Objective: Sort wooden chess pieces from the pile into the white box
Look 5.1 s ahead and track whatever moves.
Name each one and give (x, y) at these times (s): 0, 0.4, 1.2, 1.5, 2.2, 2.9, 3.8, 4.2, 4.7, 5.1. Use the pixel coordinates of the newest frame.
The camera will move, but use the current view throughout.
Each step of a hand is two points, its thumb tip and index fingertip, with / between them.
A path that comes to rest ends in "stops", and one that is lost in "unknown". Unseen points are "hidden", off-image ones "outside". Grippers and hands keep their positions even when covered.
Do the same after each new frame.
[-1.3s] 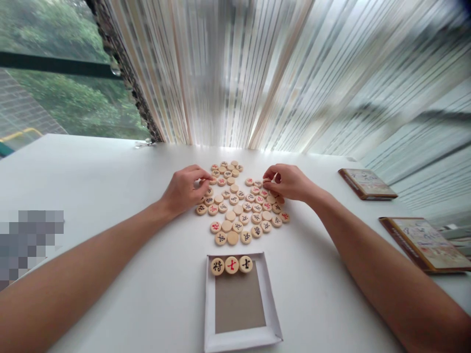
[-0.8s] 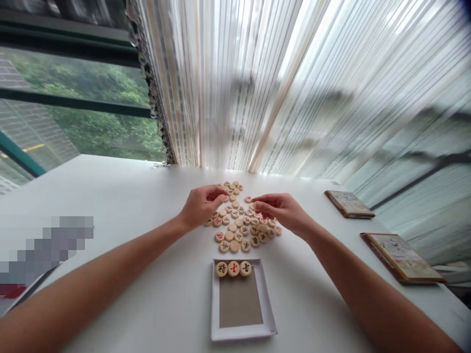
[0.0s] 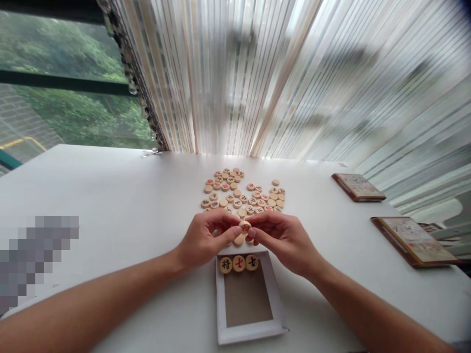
left hand: (243, 230)/(242, 228) (245, 233)/(245, 229) (246, 234)/(247, 229) (247, 236)/(248, 231) stops

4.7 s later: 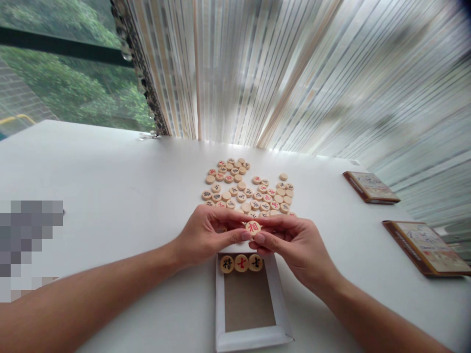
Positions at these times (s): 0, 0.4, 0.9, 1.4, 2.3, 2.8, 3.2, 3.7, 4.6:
right hand: (255, 235)/(254, 223) (253, 239)/(255, 224) (252, 239)/(253, 226) (249, 243)/(253, 225) (258, 232)/(255, 226) (256, 231)/(253, 223) (253, 238)/(253, 222) (250, 244)/(254, 227) (250, 241)/(259, 231)

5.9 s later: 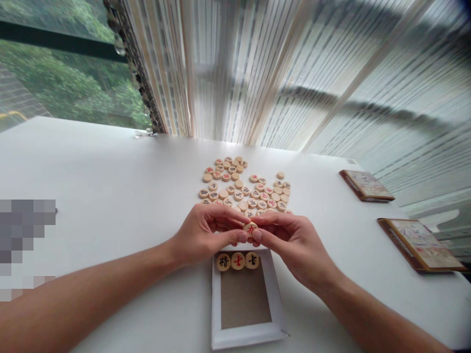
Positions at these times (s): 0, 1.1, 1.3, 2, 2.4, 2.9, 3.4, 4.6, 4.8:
right hand: (251, 235)/(251, 224) (248, 237)/(249, 217) (247, 239)/(248, 217) (247, 240)/(250, 217) (248, 235)/(248, 217) (251, 228)/(247, 227) (243, 237)/(248, 238) (237, 246)/(252, 241) (240, 240)/(251, 242)

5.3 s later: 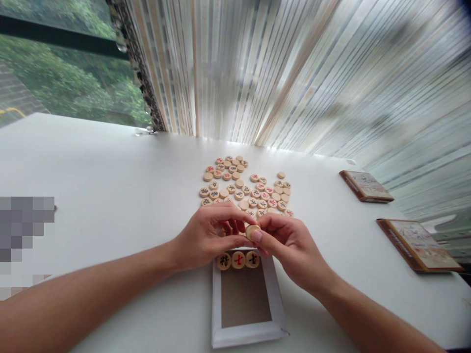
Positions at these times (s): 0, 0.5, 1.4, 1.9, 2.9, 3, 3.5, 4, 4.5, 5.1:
round wooden chess piece with red 相: (253, 232) (254, 232) (254, 238) (273, 254) (263, 268) (263, 266) (264, 262) stops
left hand: (252, 242)/(255, 227) (253, 243)/(257, 227) (249, 240)/(255, 241) (240, 224)/(247, 223) stops
right hand: (246, 234)/(251, 241) (249, 235)/(253, 240) (248, 245)/(245, 239) (271, 263)/(277, 257) (269, 273)/(268, 272) (268, 270)/(267, 272) (269, 266)/(267, 267) (267, 261)/(268, 264) (270, 266)/(268, 264) (261, 265)/(263, 265)

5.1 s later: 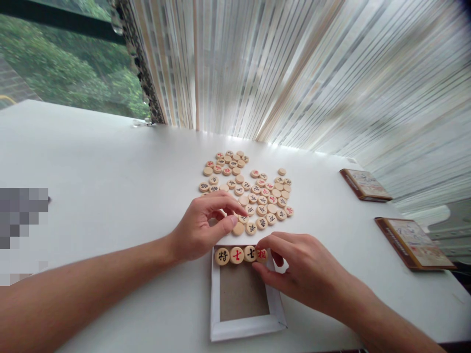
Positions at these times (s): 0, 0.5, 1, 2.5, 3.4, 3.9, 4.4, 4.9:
left hand: (237, 217)/(247, 219) (237, 217)/(247, 219) (237, 218)/(247, 219) (231, 210)/(239, 208) (232, 211)/(240, 208) (229, 206)/(237, 204) (212, 147)/(218, 139) (207, 162)/(214, 157)
right hand: (260, 260)/(262, 260) (258, 260)/(261, 261) (261, 259)/(266, 261) (226, 262)/(219, 257) (225, 259)/(218, 257) (259, 228)/(255, 218) (290, 185)/(283, 186) (289, 183)/(283, 185)

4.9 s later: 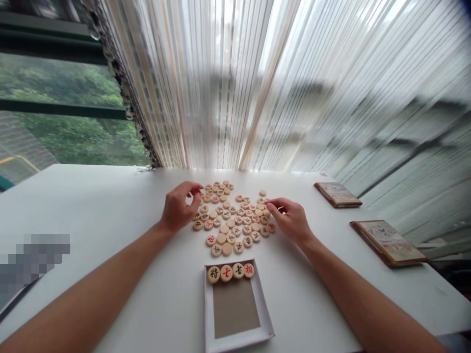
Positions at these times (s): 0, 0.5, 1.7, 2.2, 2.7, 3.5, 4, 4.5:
round wooden chess piece with red 相: hidden hidden (204, 199) (222, 211) (228, 225) (226, 230) (227, 225) (229, 227)
left hand: (198, 196)/(203, 191) (196, 193)/(200, 192) (202, 198)/(207, 198) (222, 211)/(224, 211) (229, 231)/(228, 230) (228, 232)/(229, 230) (228, 230)/(228, 220) (232, 237)/(232, 223)
right hand: (267, 204)/(265, 206) (258, 206)/(256, 209) (223, 202)/(226, 198) (232, 222)/(231, 213) (230, 230)/(231, 223) (226, 231)/(229, 227) (228, 228)/(227, 219) (226, 232)/(227, 223)

